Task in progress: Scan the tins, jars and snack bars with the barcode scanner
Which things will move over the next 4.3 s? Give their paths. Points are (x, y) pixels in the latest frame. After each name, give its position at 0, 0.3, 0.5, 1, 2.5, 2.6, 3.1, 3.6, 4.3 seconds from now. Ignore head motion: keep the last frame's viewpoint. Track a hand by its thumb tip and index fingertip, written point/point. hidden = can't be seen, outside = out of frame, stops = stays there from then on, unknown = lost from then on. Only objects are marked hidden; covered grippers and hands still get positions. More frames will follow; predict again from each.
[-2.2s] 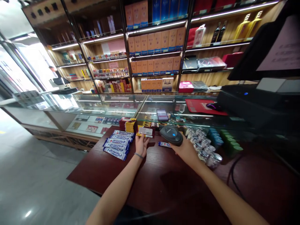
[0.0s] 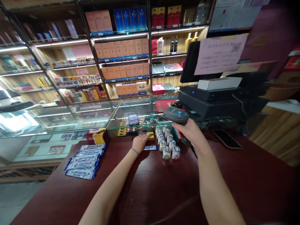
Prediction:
dark grey barcode scanner: (176, 116) (177, 116) (175, 116) (155, 124) (137, 138) (137, 139) (134, 148) (135, 143) (161, 121)
yellow and maroon snack bar: (96, 131) (96, 131) (96, 131) (96, 131) (117, 139) (117, 140) (116, 141) (116, 140) (130, 130)
left hand: (149, 140)/(149, 138) (148, 140)/(152, 137) (148, 140)/(152, 137) (119, 136)/(122, 131) (115, 142)/(114, 141) (116, 142)/(114, 141) (115, 143)/(113, 141) (115, 142)/(114, 140) (130, 137)/(130, 135)
right hand: (171, 124)/(178, 129) (172, 124)/(178, 128) (170, 125)/(177, 129) (150, 132)/(154, 135) (136, 146)/(138, 137) (136, 147)/(137, 137) (135, 155)/(136, 147) (137, 151)/(137, 141) (160, 130)/(163, 131)

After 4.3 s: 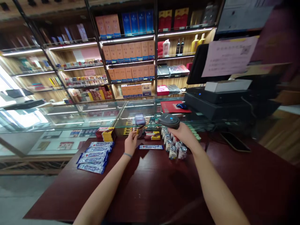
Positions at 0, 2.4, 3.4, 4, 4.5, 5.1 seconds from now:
dark grey barcode scanner: (169, 121) hidden (140, 144) (148, 135) (170, 120) (185, 115)
yellow and maroon snack bar: (137, 129) (152, 133) (152, 133) (152, 133) (152, 133) hidden
yellow and maroon snack bar: (105, 129) (106, 132) (123, 139) (125, 140) (135, 132) (153, 133)
left hand: (137, 135)/(137, 133) (106, 136)/(112, 131) (121, 141)/(120, 140) (122, 140)/(123, 141) (134, 136)/(133, 131) (152, 139)/(157, 135)

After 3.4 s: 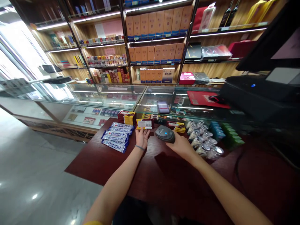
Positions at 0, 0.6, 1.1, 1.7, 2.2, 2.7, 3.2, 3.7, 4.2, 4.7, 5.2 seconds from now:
dark grey barcode scanner: (165, 134) (177, 126) (215, 113) (248, 109) (245, 110) (205, 116) (171, 130) (173, 128) (171, 129) (166, 134) (193, 118)
yellow and maroon snack bar: (144, 125) (147, 126) (160, 120) (179, 124) stops
yellow and maroon snack bar: (127, 113) (127, 113) (127, 113) (127, 113) (127, 113) (127, 113) (128, 114) (130, 116) (146, 126) (146, 126) (154, 126)
left hand: (142, 127)/(141, 125) (144, 125)/(144, 126) (158, 124)/(157, 119) (176, 130)/(182, 127) (177, 130)/(183, 126) (148, 122)/(151, 117) (131, 121)/(133, 113) (130, 120)/(134, 114) (143, 127)/(143, 125) (144, 128)/(142, 125) (152, 128)/(149, 126)
right hand: (166, 142)/(167, 134) (176, 134)/(177, 124) (208, 121)/(208, 116) (234, 118)/(240, 122) (231, 118)/(236, 121) (195, 124)/(200, 131) (168, 137)/(170, 137) (170, 136)/(170, 133) (170, 137)/(172, 126) (169, 142)/(169, 133) (190, 126)/(192, 117)

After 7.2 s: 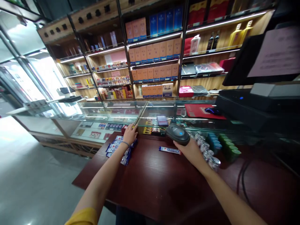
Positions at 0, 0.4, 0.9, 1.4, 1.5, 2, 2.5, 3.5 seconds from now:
dark grey barcode scanner: (178, 134) (170, 140) (171, 139) (167, 142) (164, 145) (165, 145) (184, 131) (217, 123)
yellow and maroon snack bar: hidden (130, 128) (130, 127) (146, 137) (145, 137) (145, 137) (149, 136) (178, 133)
left hand: (137, 132)/(138, 125) (132, 135)/(135, 128) (131, 130)/(130, 125) (143, 139)/(142, 139) (143, 140)/(142, 140) (143, 140)/(142, 139) (149, 139)/(147, 137) (179, 141)/(181, 137)
right hand: (174, 141)/(176, 140) (167, 147)/(167, 142) (168, 145)/(168, 140) (166, 149)/(167, 141) (165, 152)/(166, 143) (167, 153)/(167, 144) (183, 138)/(184, 129) (211, 129)/(212, 125)

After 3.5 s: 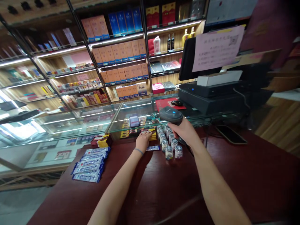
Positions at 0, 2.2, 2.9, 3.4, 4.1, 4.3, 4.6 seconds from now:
dark grey barcode scanner: (171, 116) hidden (136, 146) (148, 135) (170, 117) (171, 116) (169, 117)
yellow and maroon snack bar: (100, 137) (122, 144) (121, 144) (126, 141) (148, 131) stops
left hand: (150, 138)/(150, 134) (116, 146)/(117, 145) (118, 146)/(116, 145) (124, 144)/(122, 142) (150, 138)/(149, 135) stops

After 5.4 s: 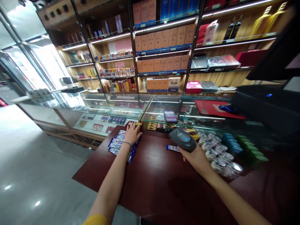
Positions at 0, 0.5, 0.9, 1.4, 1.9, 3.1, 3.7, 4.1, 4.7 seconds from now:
dark grey barcode scanner: (182, 139) (183, 140) (179, 141) (178, 142) (210, 128) (268, 122) (219, 129) (200, 135) (180, 142)
yellow and maroon snack bar: (135, 124) (138, 124) (150, 126) (152, 127) (158, 122) (191, 130) stops
left hand: (143, 131)/(141, 126) (140, 129)/(142, 123) (145, 128)/(144, 127) (146, 129)/(145, 127) (156, 125)/(151, 121) (200, 146)/(201, 137) (162, 126)/(163, 122) (141, 133)/(140, 126) (136, 131)/(139, 128)
right hand: (178, 147)/(181, 143) (178, 147)/(181, 143) (176, 148)/(179, 138) (177, 150)/(178, 140) (203, 135)/(205, 129) (246, 128)/(253, 138) (208, 134)/(211, 141) unknown

